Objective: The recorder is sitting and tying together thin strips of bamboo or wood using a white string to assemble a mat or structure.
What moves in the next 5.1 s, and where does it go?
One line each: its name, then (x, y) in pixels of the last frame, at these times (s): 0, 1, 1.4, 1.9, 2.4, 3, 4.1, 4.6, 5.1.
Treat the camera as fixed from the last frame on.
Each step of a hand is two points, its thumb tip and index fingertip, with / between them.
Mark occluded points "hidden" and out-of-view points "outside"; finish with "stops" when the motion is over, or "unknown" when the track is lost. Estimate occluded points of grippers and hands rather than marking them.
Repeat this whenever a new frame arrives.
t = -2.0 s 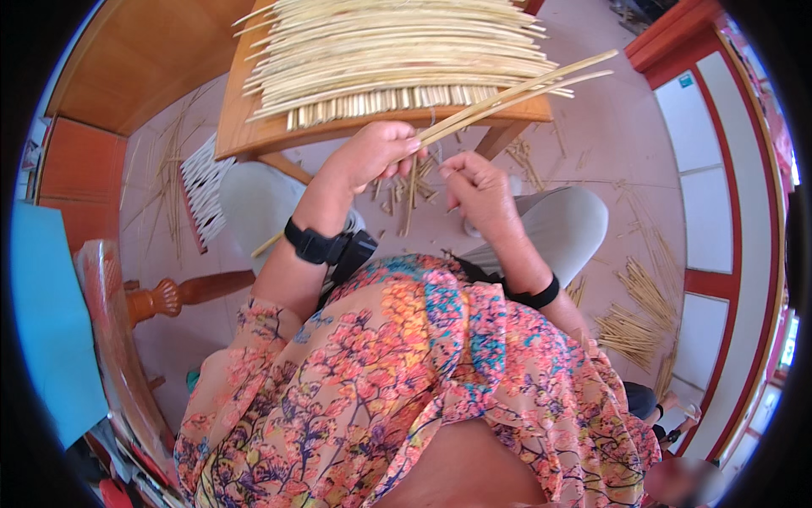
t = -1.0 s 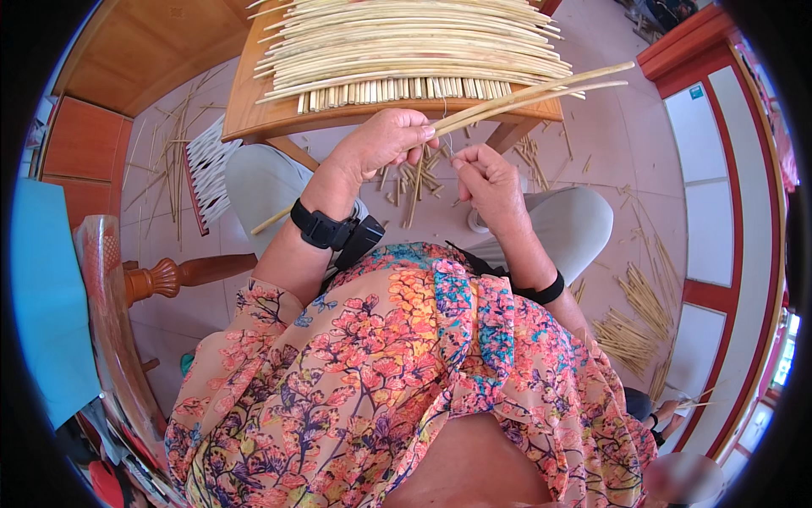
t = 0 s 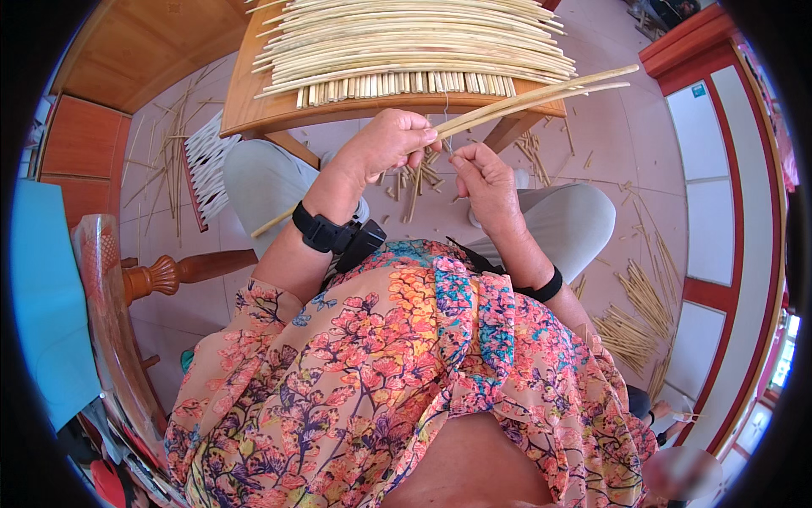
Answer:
pair of long pale bamboo sticks: (440, 131) (455, 144) (459, 141) (454, 143) (437, 145) (417, 161) (410, 81) (411, 78) (417, 78)
white string with needle: (448, 144) (449, 147) (445, 110) (446, 112) (445, 109) (459, 128) (569, 131) (557, 130) (552, 135)
left hand: (436, 131)/(439, 147) (447, 145)/(444, 155) (459, 142)/(456, 142) (462, 144)/(457, 145) (460, 141)/(454, 135) (448, 159)/(441, 154) (434, 77)/(432, 70) (409, 75)/(419, 66) (400, 79)/(416, 69)
right hand: (457, 156)/(453, 162) (462, 149)/(457, 154) (477, 134)/(477, 130) (480, 139)/(476, 135) (476, 135)/(475, 129) (484, 77)/(492, 77) (771, 262)/(745, 240) (738, 242)/(734, 211) (714, 226)/(718, 208)

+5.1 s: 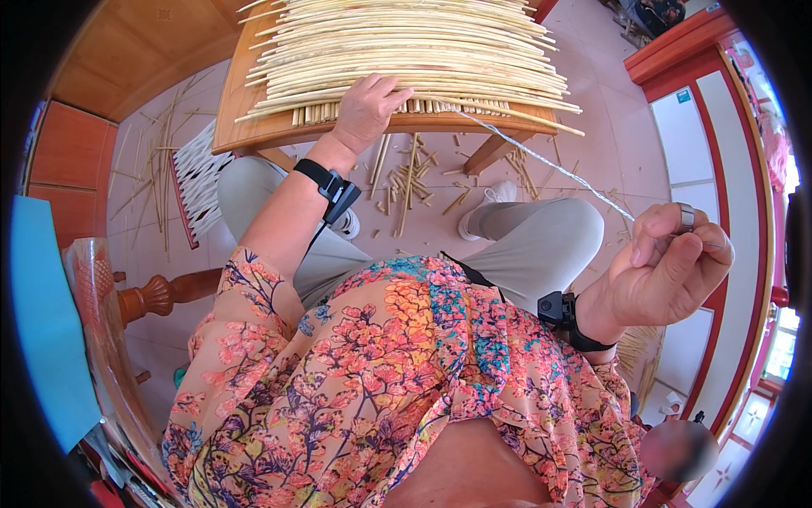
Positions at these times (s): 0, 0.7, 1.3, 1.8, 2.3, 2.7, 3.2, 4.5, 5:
white string with needle: (548, 161) (529, 171) (539, 169) (490, 190) (473, 185) (470, 177) (473, 184) (465, 196) (458, 203)
left hand: (393, 98)/(409, 88) (399, 99)/(404, 92) (430, 123)/(425, 88) (429, 127)/(422, 88) (426, 124)/(422, 84) (422, 128)/(433, 90) (425, 132)/(433, 93) (434, 121)/(439, 68) outside
right hand: (698, 242)/(702, 224) (658, 227)/(665, 225) (666, 242)/(667, 242) (551, 256)/(551, 256) (506, 262)/(509, 262) (509, 257)/(510, 258) (510, 267)/(512, 269) (507, 277)/(508, 279) (515, 280)/(516, 280)

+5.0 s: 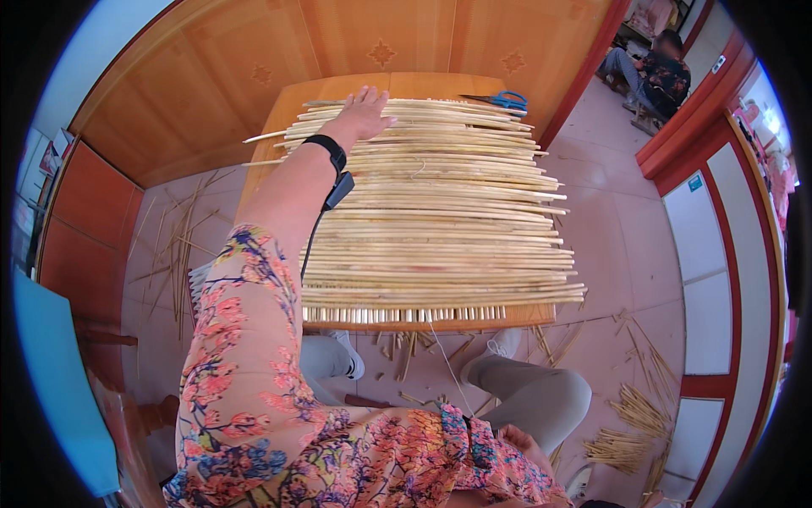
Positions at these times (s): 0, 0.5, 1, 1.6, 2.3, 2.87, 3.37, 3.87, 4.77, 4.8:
left hand: (395, 118)/(385, 89) (411, 120)/(394, 96) (412, 122)/(393, 97) (413, 121)/(392, 96) (415, 108)/(394, 84) (419, 207)/(412, 178) unknown
right hand: (498, 440)/(499, 439) (494, 437)/(494, 432) (493, 433)/(494, 428) (495, 431)/(496, 427) (493, 442)/(496, 441) (490, 417)/(490, 420) (489, 414)/(490, 417) stops

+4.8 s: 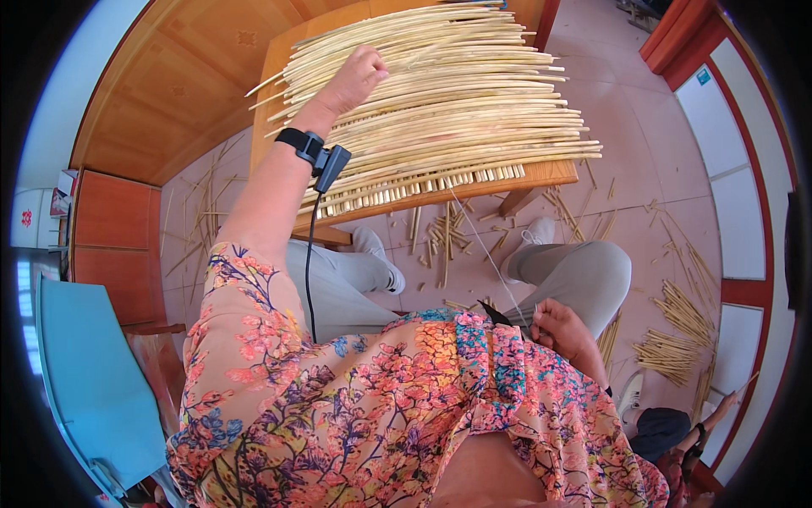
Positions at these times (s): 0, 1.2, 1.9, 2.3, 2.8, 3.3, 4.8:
white string with needle: (488, 258) (499, 248) (497, 247) (497, 244) (493, 247) (492, 244) (510, 244)
single long pale bamboo stick: (386, 75) (396, 252) hidden hidden hidden hidden hidden
left hand: (389, 78)/(384, 74) (417, 219)/(428, 212) (445, 142)/(431, 108) (453, 154)/(440, 109) (451, 154)/(435, 111) (438, 137)/(429, 103) (392, 254)/(388, 256)
right hand: (537, 311)/(538, 315) (558, 287)/(557, 290) (544, 307)/(545, 309) (541, 305)/(543, 307) (532, 321)/(533, 323) (536, 306)/(537, 310) (605, 284)/(609, 282)

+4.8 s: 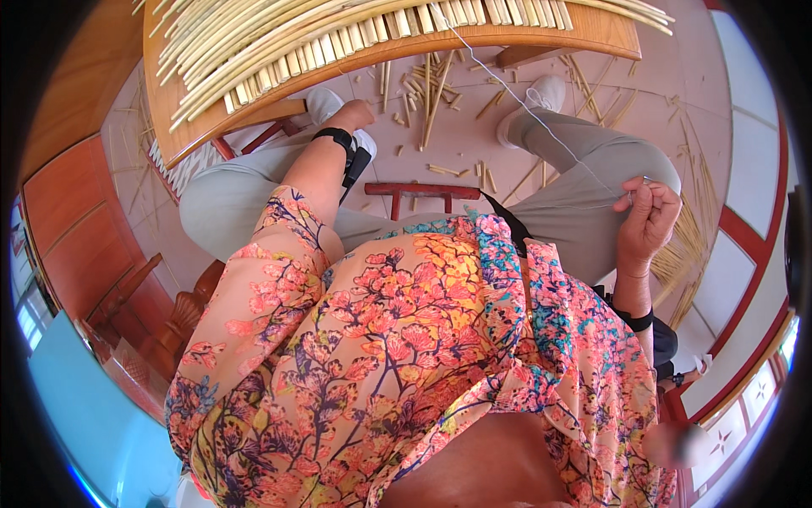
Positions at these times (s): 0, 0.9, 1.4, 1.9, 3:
white string with needle: (527, 108) (541, 241) (516, 133) (535, 86) (547, 81)
single long pale bamboo stick: hidden hidden (388, 110) (390, 53) outside
left hand: (369, 117)/(365, 120) (359, 127)/(358, 131) (370, 124)/(369, 130) (317, 87)/(318, 91) (259, 50)/(262, 37)
right hand: (641, 183)/(647, 183) (638, 274)/(647, 270) (623, 182)/(627, 185) (630, 124)/(632, 126) (647, 115)/(644, 117)

